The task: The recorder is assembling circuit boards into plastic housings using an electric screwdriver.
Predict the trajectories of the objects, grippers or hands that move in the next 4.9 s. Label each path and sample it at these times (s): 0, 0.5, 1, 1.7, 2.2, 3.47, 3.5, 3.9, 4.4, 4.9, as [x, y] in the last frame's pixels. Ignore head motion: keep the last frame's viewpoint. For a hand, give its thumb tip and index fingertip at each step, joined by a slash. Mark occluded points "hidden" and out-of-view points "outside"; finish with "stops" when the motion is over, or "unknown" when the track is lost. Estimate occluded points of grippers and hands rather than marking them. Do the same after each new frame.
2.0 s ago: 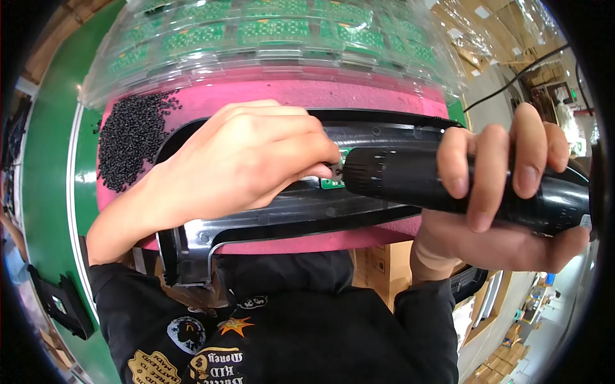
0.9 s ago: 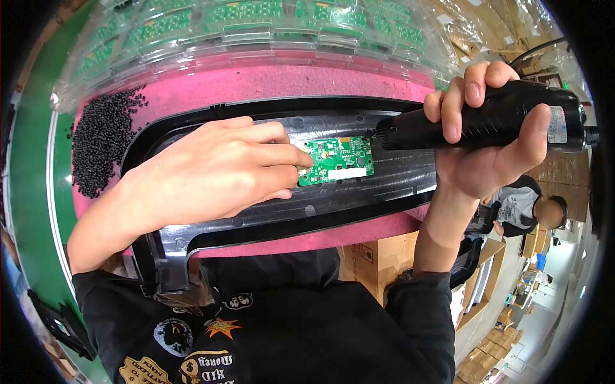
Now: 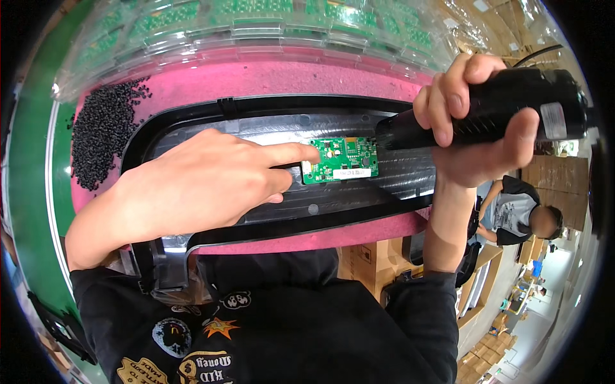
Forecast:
black electric screwdriver: [482, 111] [483, 150] [475, 190] [464, 191] [458, 172] [425, 97] [424, 96] [453, 146] [463, 214] [490, 177]
left hand: [259, 192]/[248, 188] [282, 187]/[278, 174] [301, 181]/[303, 160] [296, 177]/[298, 163] [294, 180]/[292, 145] [277, 138]/[276, 126] [279, 137]/[276, 125] [278, 153]/[278, 139] [296, 172]/[306, 163] [288, 182]/[284, 168]
right hand: [540, 118]/[475, 69] [578, 186]/[534, 115] unknown

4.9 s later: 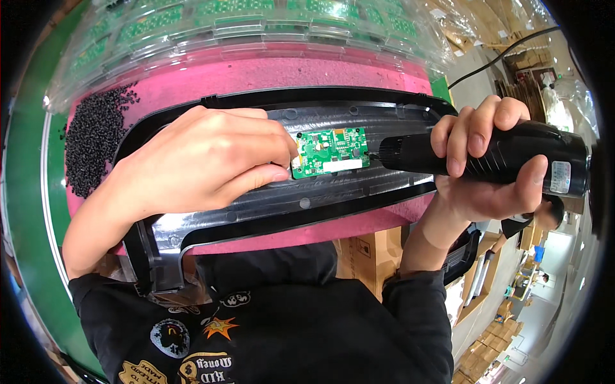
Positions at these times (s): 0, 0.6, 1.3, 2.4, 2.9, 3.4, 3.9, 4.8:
black electric screwdriver: [482, 156] [475, 138] [448, 200] [453, 170] [444, 86] [418, 48] [433, 68] [389, 73]
black plastic housing with circuit board: [286, 173] [286, 173] [286, 173] [286, 173] [286, 173] [286, 173] [286, 173] [308, 160]
left hand: [276, 176]/[271, 162] [274, 168]/[266, 159] [281, 183]/[286, 154] [271, 171]/[282, 130] [268, 172]/[279, 129] [267, 173]/[276, 131] [263, 156]/[270, 131] [62, 178]/[53, 164]
right hand: [550, 178]/[503, 111] [539, 176]/[480, 90] [526, 326]/[545, 218] [524, 319]/[458, 138] [529, 72]/[410, 18] [490, 46]/[344, 12] [509, 60]/[381, 21] [491, 165]/[500, 168]

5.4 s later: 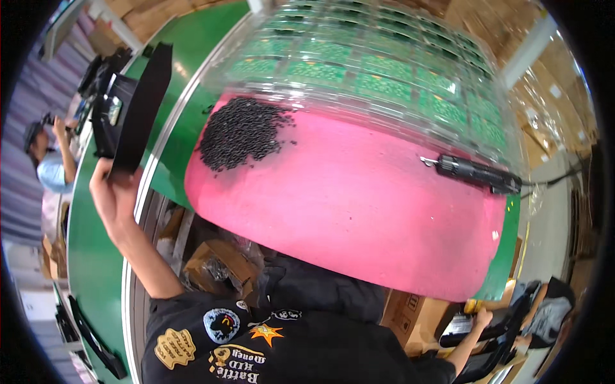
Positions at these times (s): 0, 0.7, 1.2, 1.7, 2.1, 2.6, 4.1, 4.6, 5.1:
black electric screwdriver: [476, 174] [476, 174] [476, 174] [476, 174] [476, 174] [476, 174] [476, 174] [480, 172] [483, 129]
black plastic housing with circuit board: [133, 110] [113, 141] stops
black plastic housing: hidden [515, 198] [382, 222] [374, 217] [365, 218] [365, 218] [374, 221] [368, 221] [368, 221]
green circuit board: hidden hidden hidden hidden [401, 29] [442, 152] [411, 216] stops
left hand: [111, 161]/[114, 156] [203, 81]/[206, 53] [366, 173]/[366, 154] [363, 167]/[356, 154] [370, 158]/[370, 140] [392, 157]/[439, 117] [385, 224]/[402, 184] [294, 115]/[295, 109] [303, 111]/[303, 109]
right hand: [484, 304]/[480, 308] [505, 304]/[513, 296] [462, 257]/[479, 254] [402, 46]/[406, 37] [416, 40]/[412, 25] [469, 174]/[478, 127] [436, 244]/[450, 197] [507, 188]/[512, 170] [490, 120]/[482, 112]

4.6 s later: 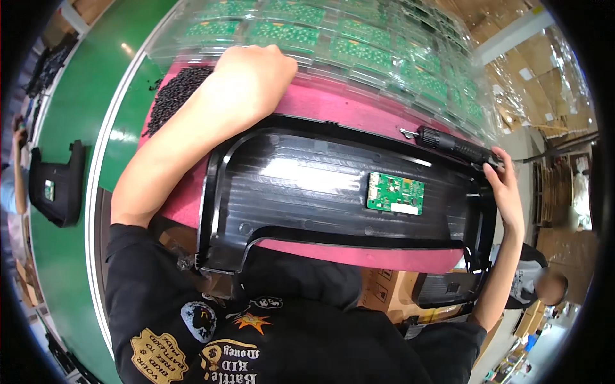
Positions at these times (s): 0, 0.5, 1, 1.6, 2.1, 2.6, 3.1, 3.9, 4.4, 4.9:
black electric screwdriver: [457, 148] [476, 110] [518, 177] [520, 241] [508, 236] [509, 219] [512, 182] [508, 173] [503, 222] [508, 226]
left hand: [264, 83]/[264, 76] [274, 78]/[274, 77] [387, 148]/[402, 137] [389, 187]/[401, 177] [389, 188]/[399, 173] [395, 154]/[406, 148] [354, 198]/[358, 186] [351, 194]/[341, 186] [386, 193]/[392, 182] [390, 184]/[399, 174]
right hand: [486, 166]/[491, 149] [481, 101]/[471, 91] [584, 205]/[563, 132] [563, 315]/[584, 248] [550, 324]/[578, 251] [563, 289]/[573, 202] [561, 201]/[517, 142] [550, 194]/[502, 135] [578, 278]/[564, 203] [564, 307]/[573, 238]

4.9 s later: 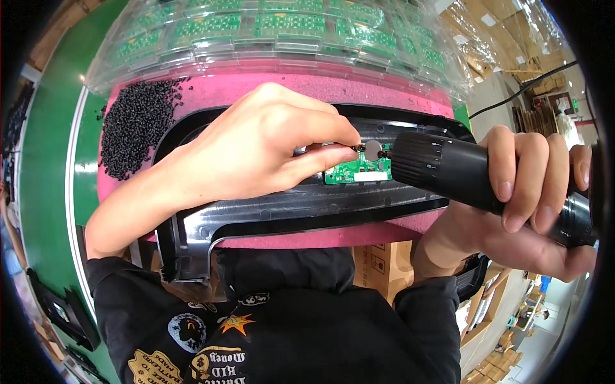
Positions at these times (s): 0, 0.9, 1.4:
black electric screwdriver: [490, 180] [450, 108] [429, 77]
left hand: [338, 154]/[345, 140] [311, 142]/[295, 134] [297, 147]/[293, 139]
right hand: [578, 274]/[579, 185] [548, 147]/[438, 59] [497, 69]/[382, 43]

